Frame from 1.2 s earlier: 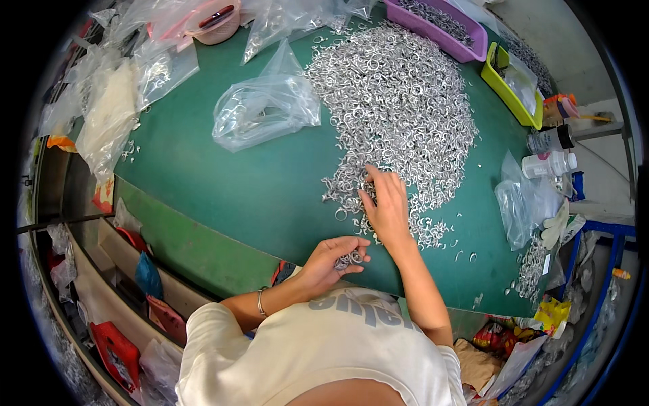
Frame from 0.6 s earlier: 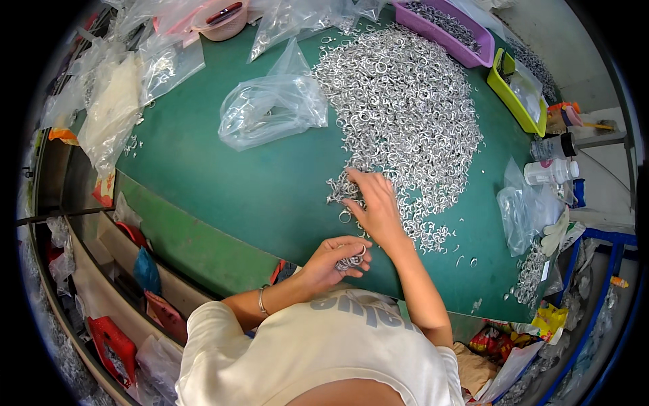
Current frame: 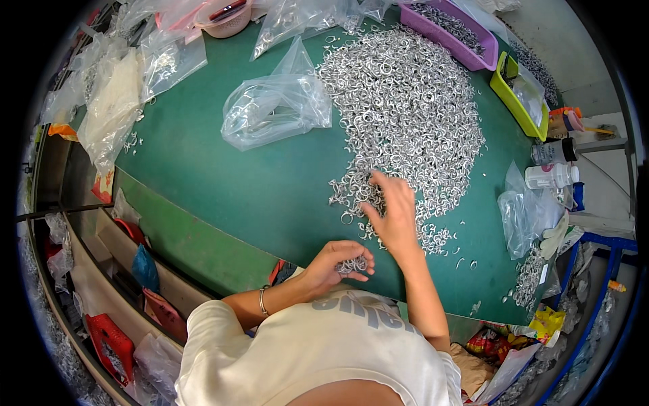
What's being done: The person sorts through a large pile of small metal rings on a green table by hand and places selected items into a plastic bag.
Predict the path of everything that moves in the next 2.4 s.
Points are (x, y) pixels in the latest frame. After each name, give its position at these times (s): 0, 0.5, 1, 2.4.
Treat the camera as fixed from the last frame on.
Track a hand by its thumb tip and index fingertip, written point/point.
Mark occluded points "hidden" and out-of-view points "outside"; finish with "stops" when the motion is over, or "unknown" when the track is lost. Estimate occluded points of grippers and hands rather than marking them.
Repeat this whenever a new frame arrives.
handful of metal rings: (352, 265) (351, 249) (355, 253) (355, 240)
silver metal ring: hidden (389, 208) (369, 255) hidden
left hand: (360, 250)/(372, 254) (353, 230)/(368, 225) (372, 250)/(383, 244) (357, 219)/(371, 215)
right hand: (374, 197)/(378, 175) (383, 211)/(386, 193) (368, 185)/(368, 161) (385, 204)/(394, 181)

